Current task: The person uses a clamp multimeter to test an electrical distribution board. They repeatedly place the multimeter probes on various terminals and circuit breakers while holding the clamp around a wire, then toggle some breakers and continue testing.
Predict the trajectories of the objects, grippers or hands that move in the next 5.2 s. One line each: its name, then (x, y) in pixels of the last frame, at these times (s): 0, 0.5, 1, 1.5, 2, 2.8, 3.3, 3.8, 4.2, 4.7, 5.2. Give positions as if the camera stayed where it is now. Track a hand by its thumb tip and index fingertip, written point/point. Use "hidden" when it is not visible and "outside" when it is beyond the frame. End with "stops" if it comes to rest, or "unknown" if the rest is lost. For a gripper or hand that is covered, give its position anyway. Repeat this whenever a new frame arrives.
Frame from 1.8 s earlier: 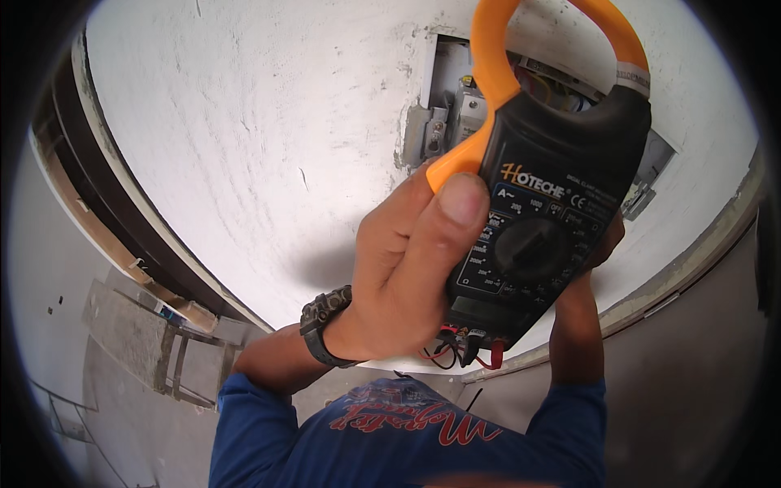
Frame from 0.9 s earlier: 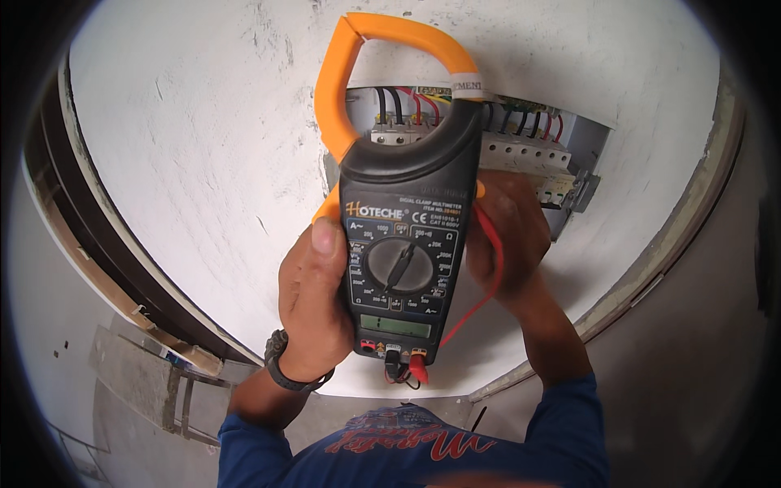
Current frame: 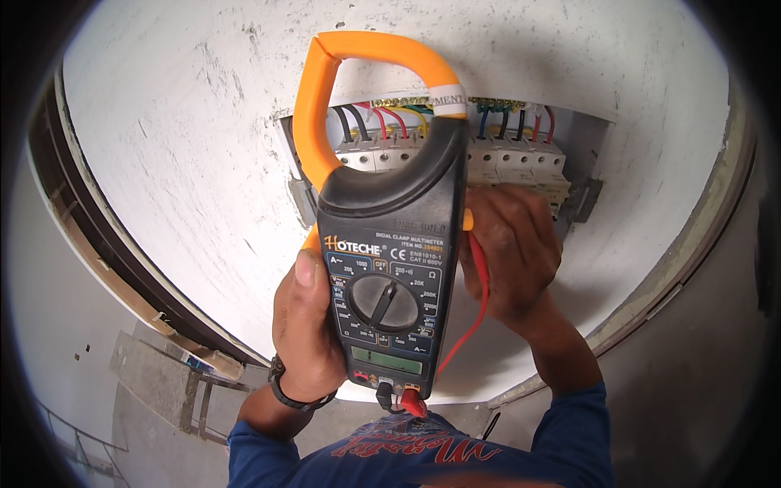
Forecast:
orange and black clamp multimeter: (386, 226) (439, 219) (432, 218) (419, 216) (399, 247) (454, 221) (447, 220) (420, 232) (421, 237) (446, 221) (456, 218)
red test probe: (476, 250) hidden hidden hidden (511, 238) (534, 247) (526, 247) (509, 210) (532, 218) stops
left hand: (282, 246)/(367, 216) (324, 229)/(412, 205) (319, 234)/(404, 219) (315, 237)/(397, 210) (278, 273)/(373, 230) (351, 235)/(426, 216) (355, 240)/(424, 219) (315, 238)/(426, 228) (299, 265)/(400, 249) (345, 239)/(429, 224) (374, 244)/(427, 220)
right hand: (442, 225)/(461, 189) (454, 220)/(469, 190) (456, 215)/(465, 185) (450, 215)/(460, 185) (480, 235)/(506, 208) (498, 217)/(523, 192) (498, 216)/(520, 189) (493, 222)/(516, 195) (507, 233)/(537, 207) (507, 222)/(533, 197) (508, 223)/(534, 196)

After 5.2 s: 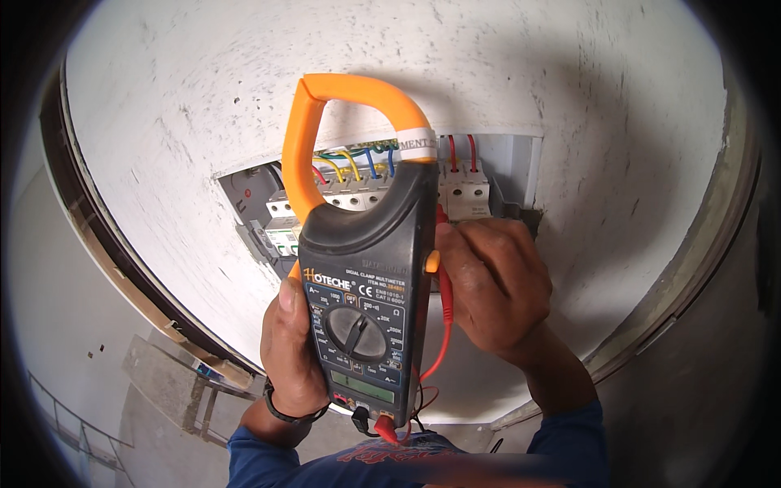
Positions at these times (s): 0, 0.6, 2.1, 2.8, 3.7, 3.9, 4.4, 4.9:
orange and black clamp multimeter: (364, 254) (360, 260) (442, 250) (437, 266) (320, 334) (326, 346) (322, 356) (332, 359)
red test probe: (443, 250) (456, 258) (519, 279) (547, 259) (355, 431) (339, 430) (324, 440) (340, 437)
left hand: (267, 281)/(348, 254) (262, 285)/(347, 260) (351, 267)/(417, 248) (360, 265)/(433, 251) (286, 375)/(291, 329) (294, 387)/(295, 338) (289, 384)/(302, 344) (300, 397)/(308, 350)
right hand: (424, 257)/(441, 230) (434, 263)/(453, 239) (490, 243)/(502, 218) (514, 225)/(518, 208) (335, 388)/(340, 381) (322, 392)/(327, 387) (314, 398)/(316, 395) (328, 397)/(332, 402)

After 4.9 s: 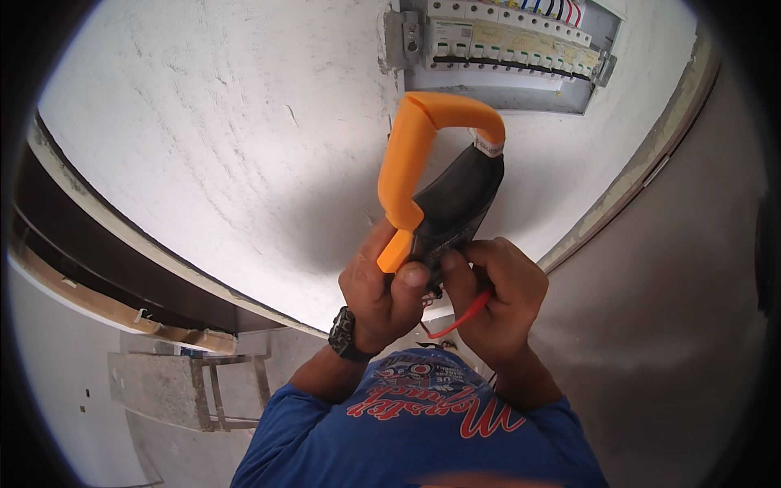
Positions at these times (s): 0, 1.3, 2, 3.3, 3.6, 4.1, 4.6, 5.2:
orange and black clamp multimeter: (445, 205) (408, 254) (373, 252) (409, 150) (411, 147) (428, 140) (442, 124) (437, 117)
red test probe: (481, 300) (465, 256) (474, 237) (531, 150) (500, 84) (470, 58) (493, 56) (493, 54)
left hand: (422, 269)/(398, 211) (351, 266)/(390, 249) (308, 271)/(388, 256) (383, 173)/(405, 135) (381, 177)/(405, 133) (415, 179)/(415, 138) (423, 169)/(414, 123) (422, 155)/(420, 117)
right hand: (445, 259)/(456, 262) (433, 233)/(419, 240) (435, 222)/(416, 241) (506, 186)/(521, 143) (488, 95)/(500, 64) (457, 65)/(466, 42) (456, 46)/(467, 28) (459, 44)/(464, 26)

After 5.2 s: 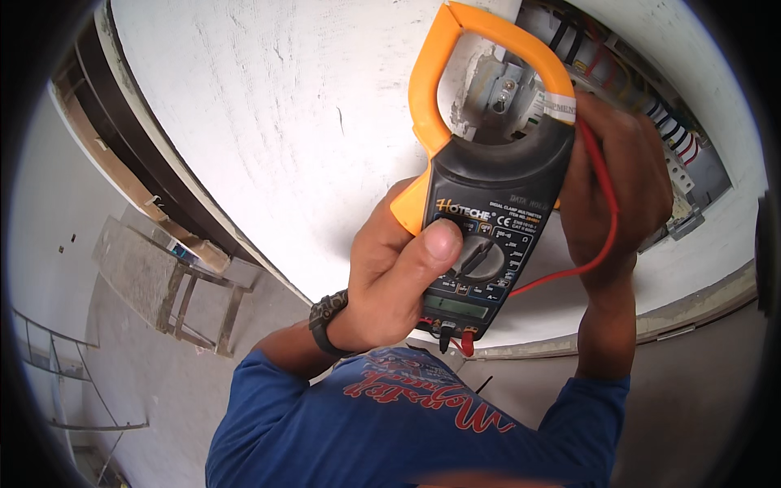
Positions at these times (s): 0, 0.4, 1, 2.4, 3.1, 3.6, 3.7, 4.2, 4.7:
orange and black clamp multimeter: (491, 185) (493, 190) (493, 189) (469, 188) (465, 252) (389, 260) (387, 269) (387, 237) (404, 202)
red test probe: (589, 144) (588, 146) (584, 146) (594, 155) (564, 248) (495, 260) (487, 265) (505, 303) (521, 320)
black test probe: hidden hidden hidden hidden hidden hidden hidden (476, 231) (488, 178)
left hand: (448, 224)/(476, 172) (448, 227)/(479, 173) (441, 219)/(476, 171) (404, 214)/(457, 173) (382, 273)/(436, 230) (293, 271)/(386, 245) (292, 274)/(383, 250) (284, 247)/(418, 249) (317, 231)/(423, 185)
right hand: (559, 113)/(574, 96) (560, 114)/(573, 95) (558, 114)/(573, 98) (576, 156)/(601, 137) (540, 212)/(499, 224) (479, 221)/(430, 251) (468, 230)/(422, 254) (480, 256)/(463, 236) (488, 307)/(484, 273)

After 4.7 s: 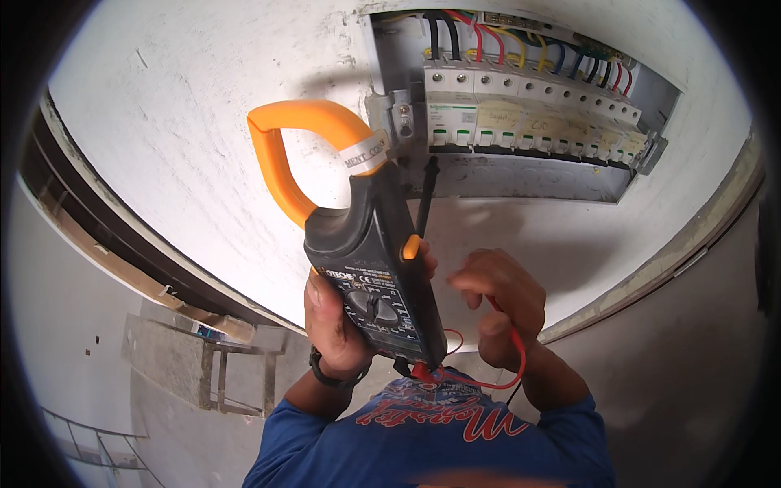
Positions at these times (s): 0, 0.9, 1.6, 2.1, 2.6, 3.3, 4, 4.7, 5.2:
orange and black clamp multimeter: (360, 244) (390, 234) (392, 232) (396, 229) (390, 228) (395, 228) (402, 226) (403, 225) (399, 233)
red test probe: (503, 315) (491, 128) (475, 130) (478, 125) (479, 127) (480, 129) (501, 144) (544, 176) (535, 147)
left hand: (292, 291)/(377, 223) (315, 279)/(397, 218) (322, 284)/(398, 219) (320, 285)/(401, 217) (329, 284)/(402, 215) (326, 275)/(405, 216) (340, 271)/(405, 214) (333, 267)/(409, 215) (333, 277)/(408, 222)
right hand: (466, 313)/(456, 282) (476, 145)/(484, 124) (456, 139)/(470, 123) (455, 134)/(471, 114) (456, 132)/(473, 113) (455, 134)/(474, 114) (474, 170)/(499, 141) (519, 196)/(542, 173) (513, 161)/(532, 141)

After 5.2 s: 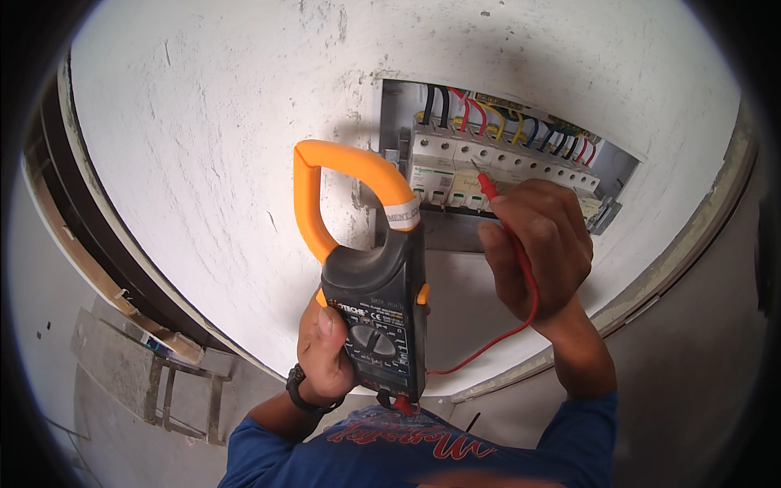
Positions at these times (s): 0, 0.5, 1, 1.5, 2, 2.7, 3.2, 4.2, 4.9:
orange and black clamp multimeter: (371, 274) (362, 288) (369, 290) (355, 284) (399, 222) (415, 205) (421, 203) (366, 200) (388, 189)
red test probe: (500, 210) (494, 203) (502, 202) (510, 207) (501, 204) (504, 209) (503, 210) (462, 193) (491, 210)
left hand: (308, 308)/(378, 266) (294, 320)/(376, 282) (291, 324)/(377, 289) (236, 326)/(393, 295) (277, 239)/(410, 220) (310, 218)/(412, 203) (316, 214)/(418, 206) (255, 218)/(374, 207) (289, 186)/(382, 184)
right hand: (480, 221)/(499, 205) (475, 208)/(491, 196) (486, 208)/(500, 195) (489, 209)/(507, 200) (481, 203)/(500, 196) (476, 197)/(498, 193) (477, 196)/(499, 192) (442, 199)/(460, 187) (449, 173)/(465, 171)

